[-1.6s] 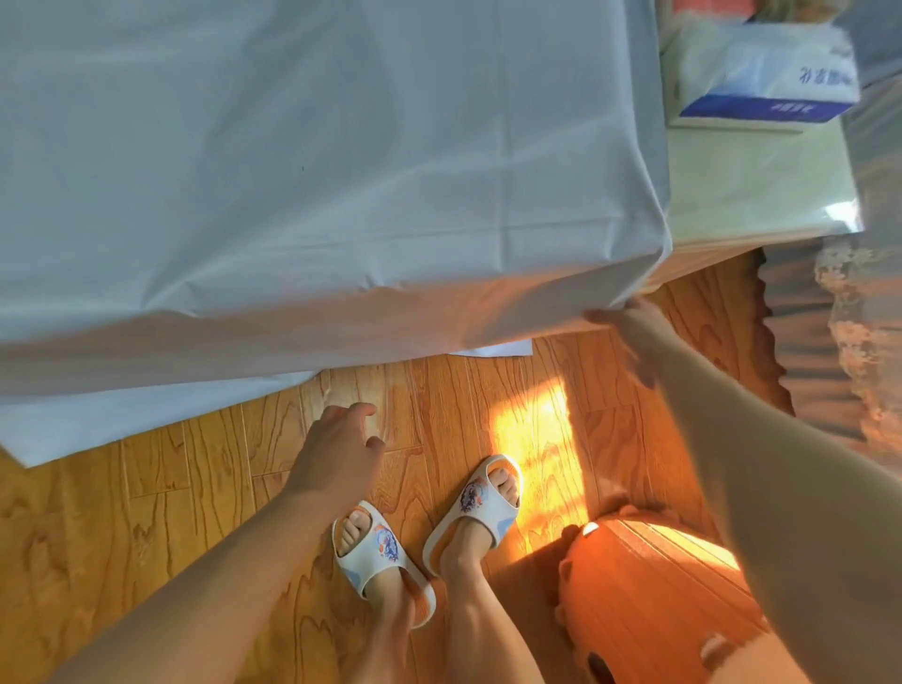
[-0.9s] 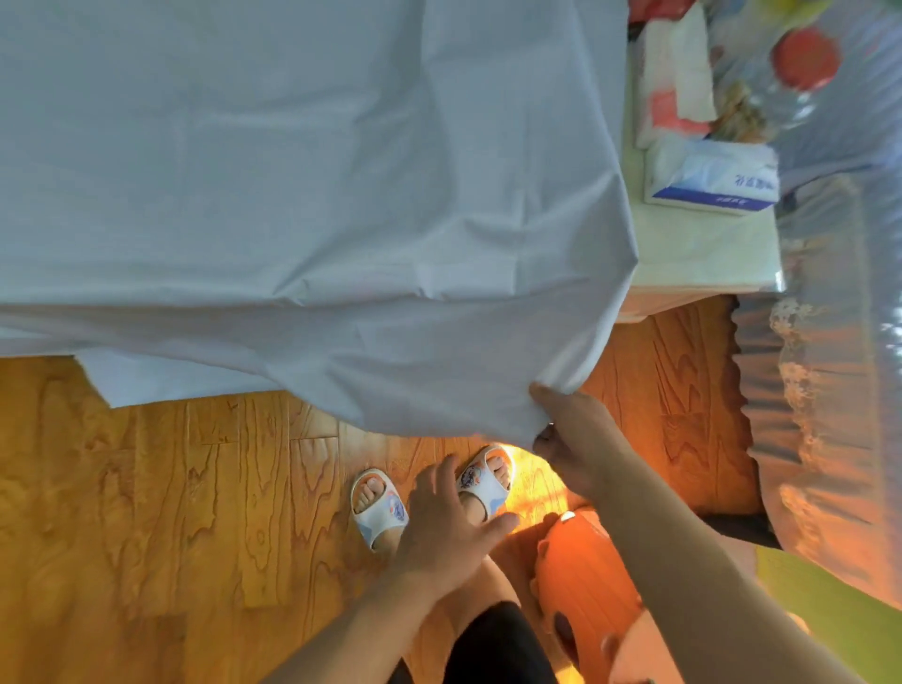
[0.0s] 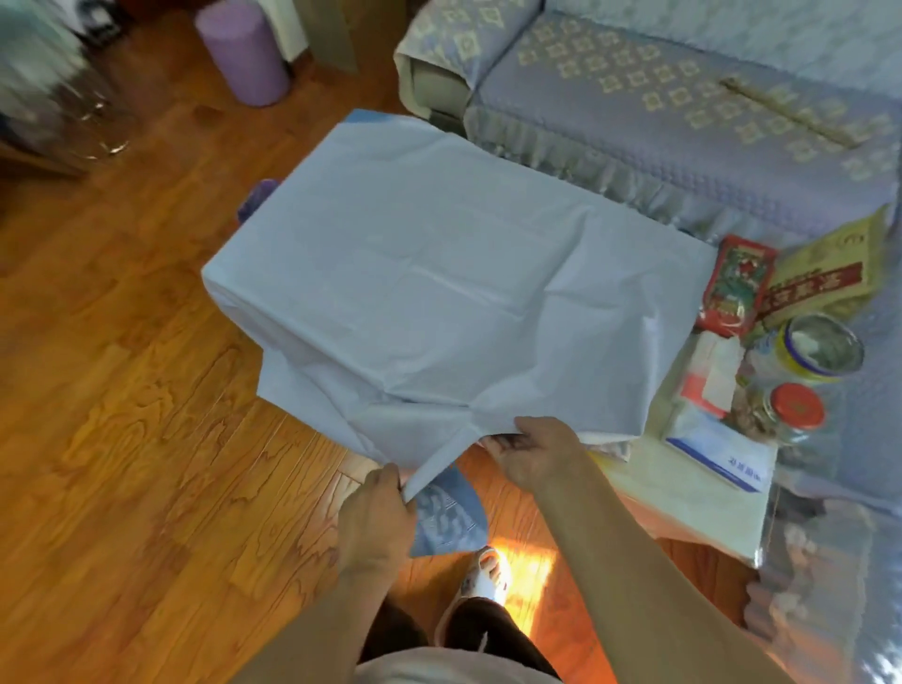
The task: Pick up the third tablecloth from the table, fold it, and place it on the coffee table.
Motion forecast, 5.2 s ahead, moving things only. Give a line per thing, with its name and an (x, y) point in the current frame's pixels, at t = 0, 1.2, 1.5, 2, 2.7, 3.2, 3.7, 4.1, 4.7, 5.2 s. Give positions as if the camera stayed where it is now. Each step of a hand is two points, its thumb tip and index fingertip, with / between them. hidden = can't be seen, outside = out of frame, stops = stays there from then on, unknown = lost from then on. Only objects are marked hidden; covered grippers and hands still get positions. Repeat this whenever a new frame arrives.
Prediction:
blue patterned tablecloth with white backing: (451, 303) (308, 322) (297, 318) (269, 341) (248, 310) (274, 337) (278, 347) (340, 321) (488, 259) (466, 246)
left hand: (407, 496)/(400, 493) (264, 542)/(264, 493) (225, 477)/(227, 495) (170, 485)/(166, 495) (105, 438)/(85, 430) (41, 492)/(70, 469) (43, 454)/(2, 458) (122, 255)/(116, 262) (416, 223)/(422, 200) (280, 306)/(277, 305)
right hand: (501, 419)/(492, 405) (337, 487)/(294, 506) (403, 473)/(363, 489) (236, 534)/(254, 530) (306, 438)/(301, 456) (395, 476)/(383, 476) (372, 510)/(445, 531) (501, 393)/(523, 416) (650, 207)/(662, 206) (452, 287)/(459, 284)

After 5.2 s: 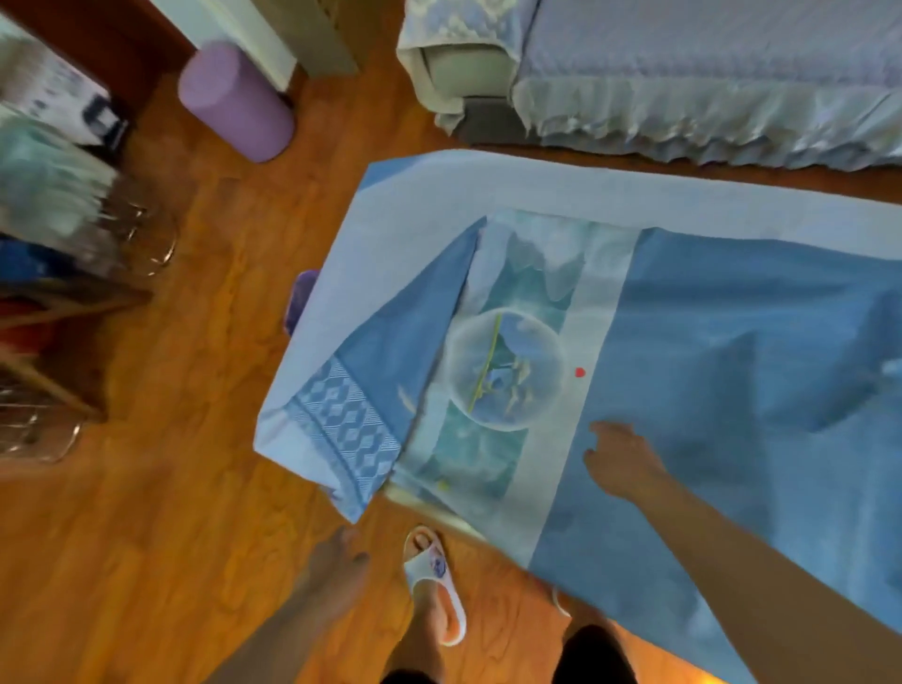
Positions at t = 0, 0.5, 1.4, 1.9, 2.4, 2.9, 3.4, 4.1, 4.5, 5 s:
blue patterned tablecloth with white backing: (592, 367) (468, 363) (297, 386) (279, 372) (327, 356) (306, 358) (258, 368) (244, 378) (264, 358) (264, 348)
left hand: (360, 559)/(356, 540) (239, 504)/(228, 510) (209, 508)/(224, 465) (254, 493)/(265, 492) (264, 458)/(292, 464) (253, 446)/(274, 442) (180, 445)/(186, 449) (185, 425)/(197, 431) (164, 368)/(180, 387) (142, 349)/(157, 353)
right hand: (591, 453)/(595, 428) (358, 468)/(371, 451) (185, 478)/(205, 473) (227, 406)/(236, 401) (303, 411)/(313, 399) (293, 421)/(282, 418) (289, 414)/(270, 409) (164, 237)/(179, 239) (243, 366)/(252, 372) (287, 428)/(319, 421)

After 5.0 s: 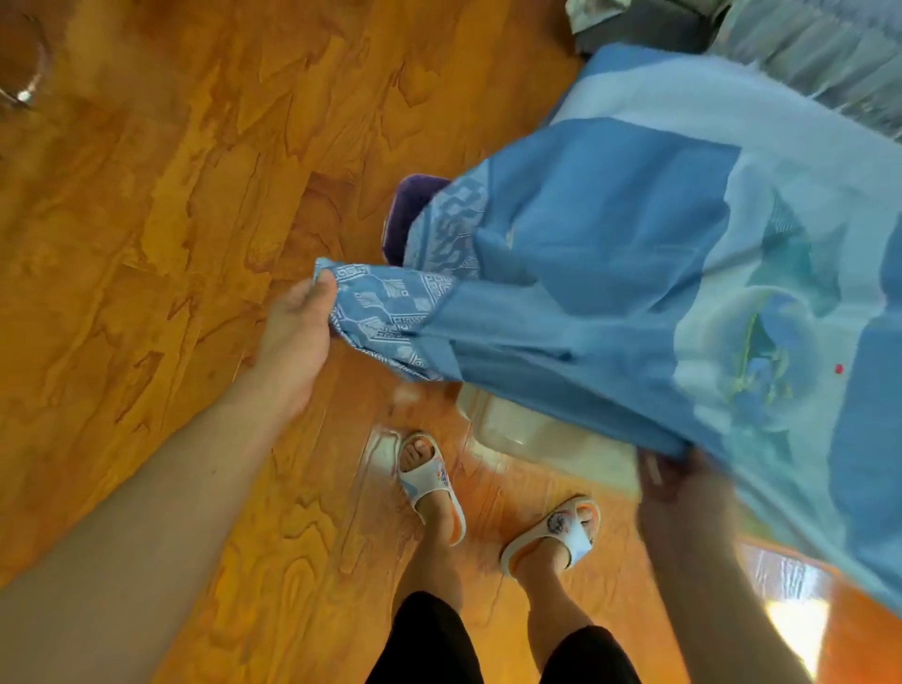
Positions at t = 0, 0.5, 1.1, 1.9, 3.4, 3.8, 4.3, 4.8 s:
blue patterned tablecloth with white backing: (726, 310) outside outside outside (714, 259) outside outside outside
left hand: (334, 274)/(360, 285) outside outside (817, 466)/(746, 494) (492, 125)/(493, 141) outside outside outside
right hand: (670, 433)/(686, 419) (789, 456)/(780, 471) outside (609, 256)/(606, 285) (752, 327)/(717, 368) outside outside outside

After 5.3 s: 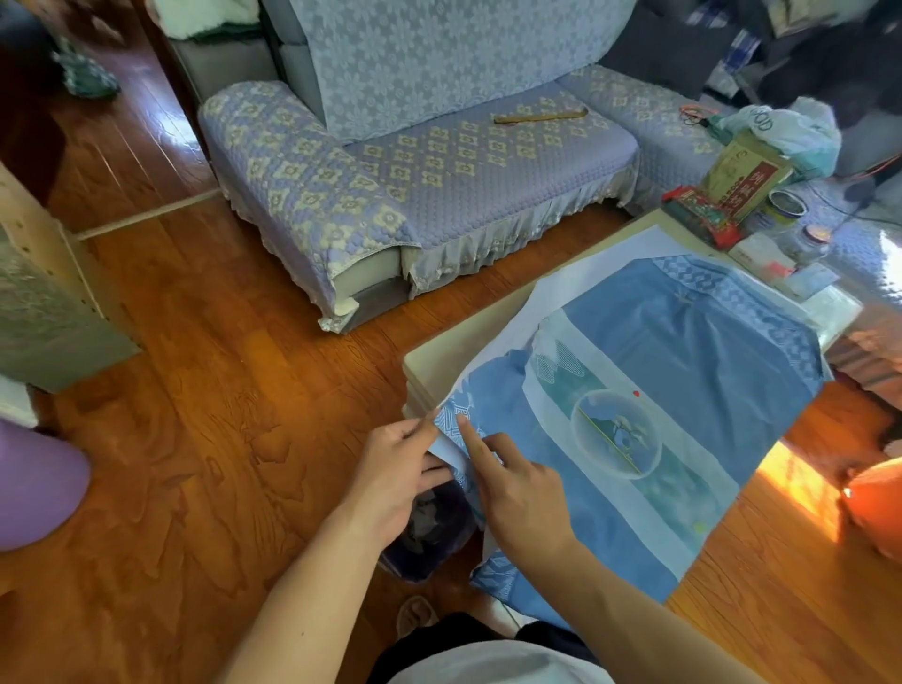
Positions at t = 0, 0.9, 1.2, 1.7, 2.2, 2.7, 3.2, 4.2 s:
blue patterned tablecloth with white backing: (627, 416) (672, 432) (621, 418) (623, 415) (636, 407) (627, 417) (633, 444) (615, 483)
left hand: (436, 416)/(457, 420) (465, 357)/(470, 388) (446, 362)/(455, 367) (464, 327)/(474, 331) (443, 273)/(444, 265) (449, 285)/(453, 278) (445, 302)/(442, 296) (352, 353)/(359, 341)
right hand: (492, 463)/(467, 415) (512, 507)/(515, 486) (616, 504)/(631, 488) (745, 616)/(747, 597) (836, 583)/(869, 536) (824, 647)/(827, 618) outside outside

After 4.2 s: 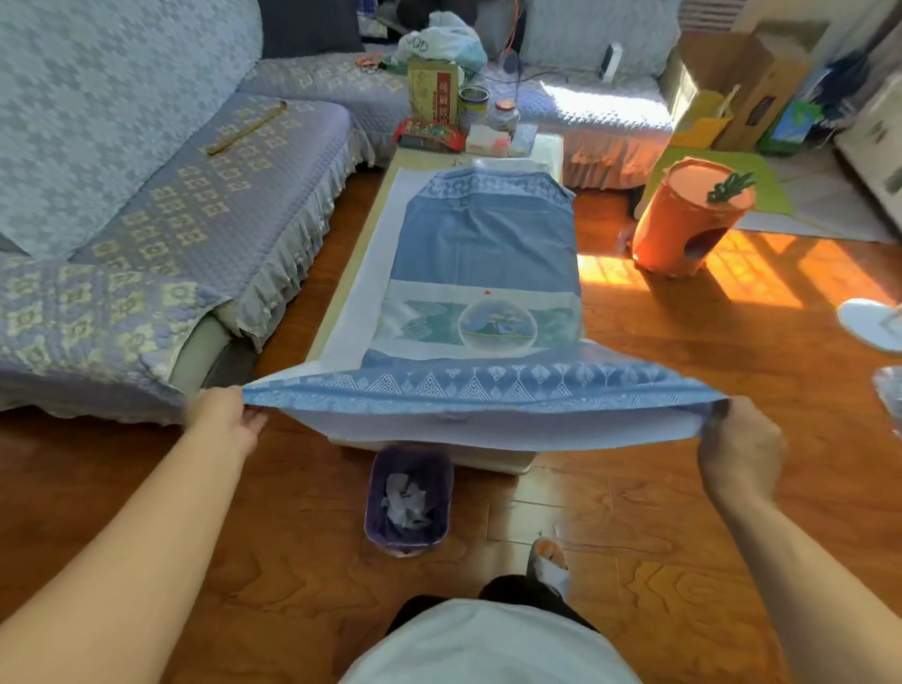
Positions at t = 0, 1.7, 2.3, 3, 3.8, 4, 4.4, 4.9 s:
blue patterned tablecloth with white backing: (486, 322) outside (435, 298) (447, 315) (378, 306) (363, 303) (352, 308) (359, 308)
left hand: (245, 393)/(243, 382) outside (314, 432)/(313, 427) (303, 458)/(307, 460) (302, 470)/(294, 471) (298, 468)/(289, 470) (285, 470)/(276, 469) (278, 454)/(282, 428)
right hand: (731, 419)/(721, 429) outside/(750, 8) (568, 446)/(566, 439) (548, 466)/(566, 456) (342, 342)/(357, 324) (339, 336)/(347, 311) (316, 337)/(315, 325) (369, 395)/(370, 396)

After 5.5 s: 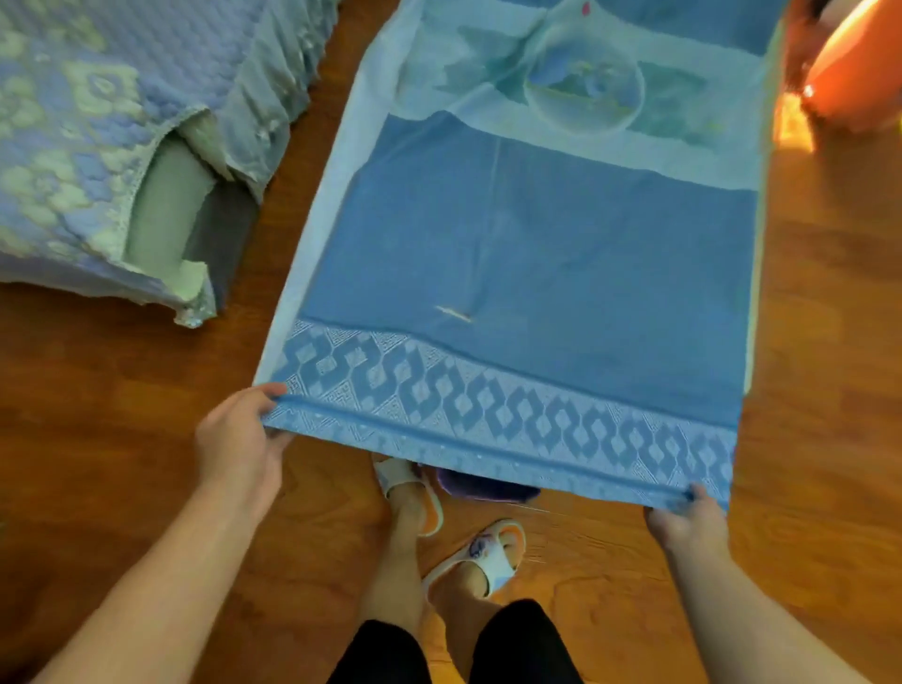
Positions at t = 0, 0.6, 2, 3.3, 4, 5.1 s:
blue patterned tablecloth with white backing: (543, 212) (585, 218) (521, 133) (518, 112) (541, 39) (544, 61)
left hand: (273, 401)/(286, 388) (305, 447)/(295, 436) (317, 271)/(358, 230) (364, 149)/(362, 157) (357, 128)/(382, 124) outside
right hand: (708, 454)/(671, 465) (763, 512)/(772, 500) (352, 433)/(349, 416) (306, 396)/(348, 401) (338, 379)/(329, 453) (429, 23)/(434, 31)

